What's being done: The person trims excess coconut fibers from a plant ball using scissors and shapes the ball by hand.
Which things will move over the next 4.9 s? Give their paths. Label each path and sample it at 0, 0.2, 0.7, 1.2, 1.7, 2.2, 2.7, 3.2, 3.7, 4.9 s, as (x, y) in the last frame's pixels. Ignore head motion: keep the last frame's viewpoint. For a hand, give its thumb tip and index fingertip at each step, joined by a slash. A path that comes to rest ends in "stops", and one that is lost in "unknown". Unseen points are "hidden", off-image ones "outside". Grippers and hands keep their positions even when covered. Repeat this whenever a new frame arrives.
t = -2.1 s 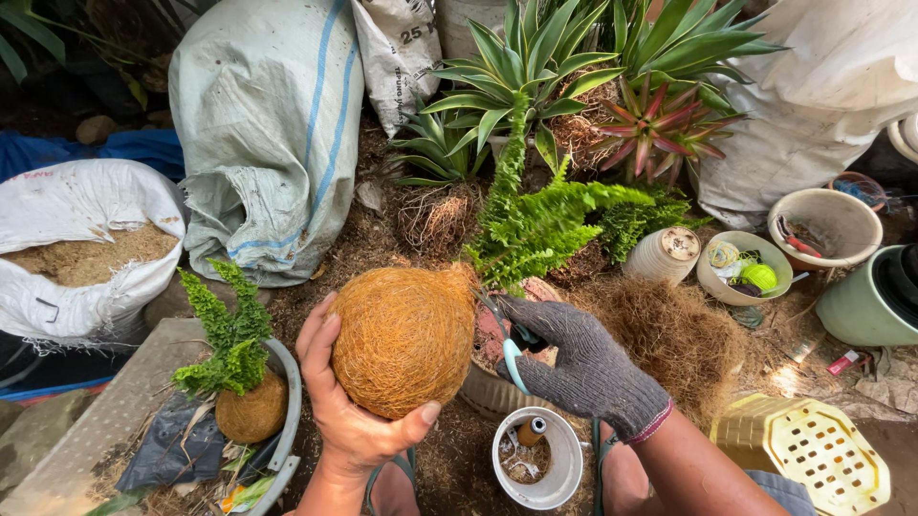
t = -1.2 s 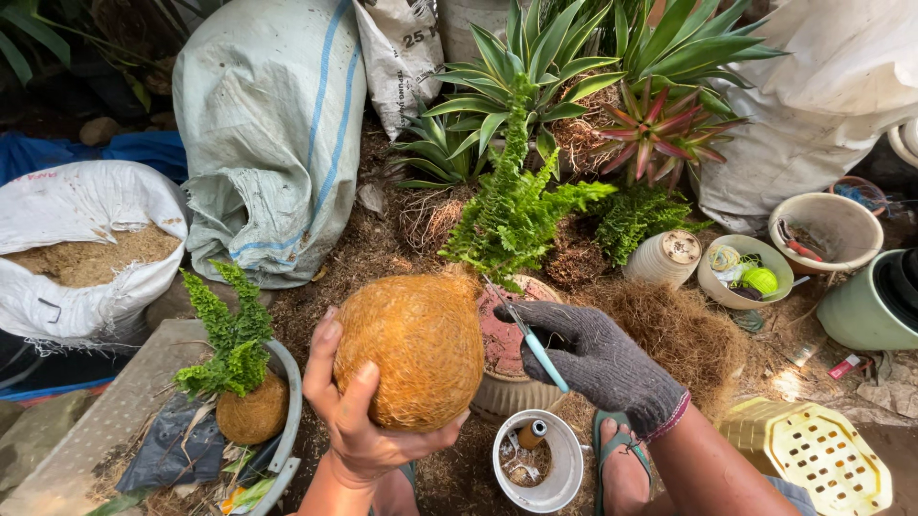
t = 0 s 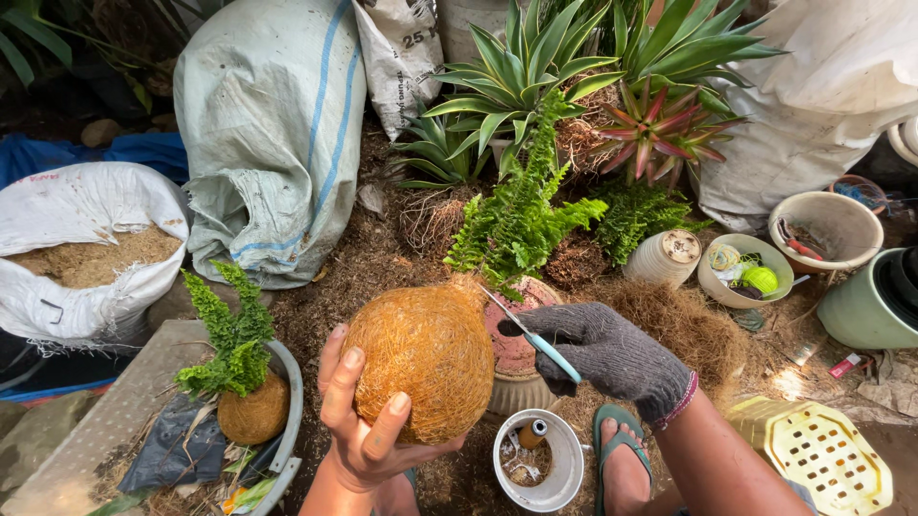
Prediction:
fern in a coconut fiber ball: (425, 357) (425, 357) (433, 362) (429, 332) (491, 305) (624, 302) (655, 303) (674, 293) (545, 346) (492, 341)
light blue-handled scissors: (531, 337) (545, 336) (541, 335) (599, 283) (573, 279) hidden hidden hidden (612, 308) (540, 294)
left hand: (471, 424)/(402, 400) (468, 431)/(412, 408) (478, 420)/(430, 409) (474, 397)/(415, 373) (554, 378)/(426, 326) (505, 414)/(485, 356) (491, 506)/(494, 471) (427, 515)/(408, 491) (499, 341)/(468, 301) (445, 239)/(449, 243)
right hand: (538, 359)/(507, 330) (552, 358)/(512, 332) (543, 359)/(510, 327) (588, 300)/(561, 266) (587, 266)/(524, 266) (628, 261)/(568, 247) (664, 249)/(601, 236) (715, 258)/(648, 243) (602, 286)/(561, 282) (534, 280)/(491, 300)

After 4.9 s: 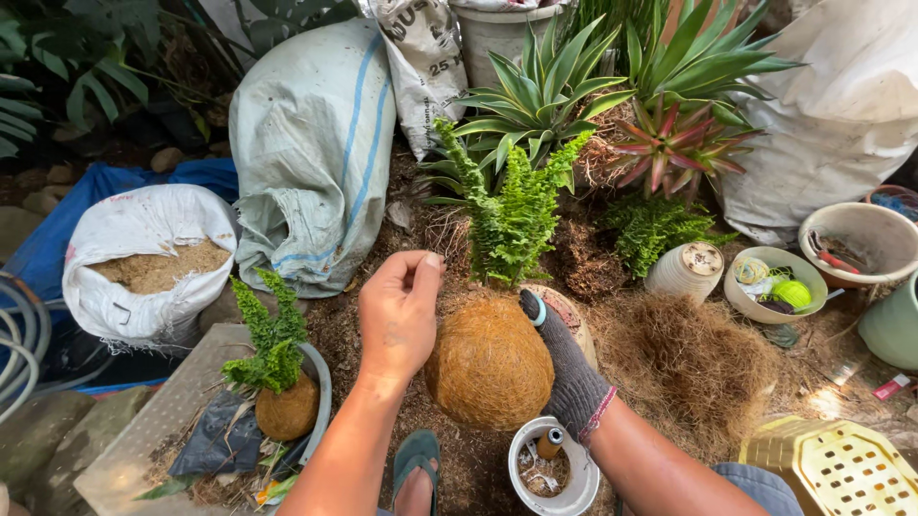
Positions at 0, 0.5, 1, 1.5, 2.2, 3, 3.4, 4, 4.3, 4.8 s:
fern in a coconut fiber ball: (491, 355) (497, 359) (495, 347) (487, 346) (493, 338) (464, 364) (460, 373) (465, 377) (463, 366) (470, 370)
light blue-handled scissors: (538, 310) (539, 311) (548, 305) (558, 285) (548, 302) (544, 331) (539, 330) (529, 329) (521, 329) (521, 329)
left hand: (435, 256)/(441, 260) (484, 279)/(476, 285) (412, 272)/(422, 271) (452, 315)/(460, 298) (446, 310)/(466, 298) (453, 318)/(455, 330) (463, 329)/(464, 348) (470, 329)/(458, 331) (464, 322)/(456, 321) (469, 328)/(467, 328)
right hand: (531, 297)/(491, 316) (533, 299)/(497, 312) (540, 294)/(504, 301) (549, 277)/(536, 279) (546, 287)/(496, 293) (546, 335)/(559, 337) (450, 315)/(463, 282) (459, 321)/(469, 311) (542, 248)/(544, 254) (522, 254)/(521, 263)

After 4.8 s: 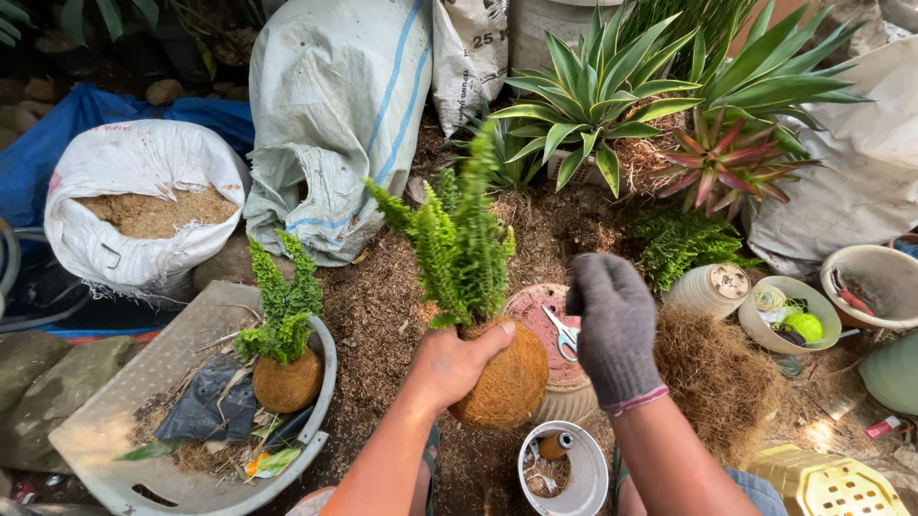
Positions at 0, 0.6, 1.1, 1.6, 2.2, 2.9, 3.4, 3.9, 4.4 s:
fern in a coconut fiber ball: (502, 373) (510, 368) (548, 290) (527, 295) stops
left hand: (510, 329)/(500, 326) (507, 331)/(501, 320) (484, 279)/(480, 260) (473, 272)/(491, 267) (476, 271)/(502, 266) (474, 272)/(502, 269) (473, 271)/(500, 267) (473, 271)/(501, 267) (458, 275)/(480, 273)
right hand: (579, 257)/(571, 265) (549, 294)/(527, 302) (623, 280)/(581, 261) (583, 286)/(575, 263) (582, 296)/(578, 271) (579, 297)/(580, 270) (578, 297)/(580, 273) (579, 297)/(579, 272) (526, 311)/(570, 267)

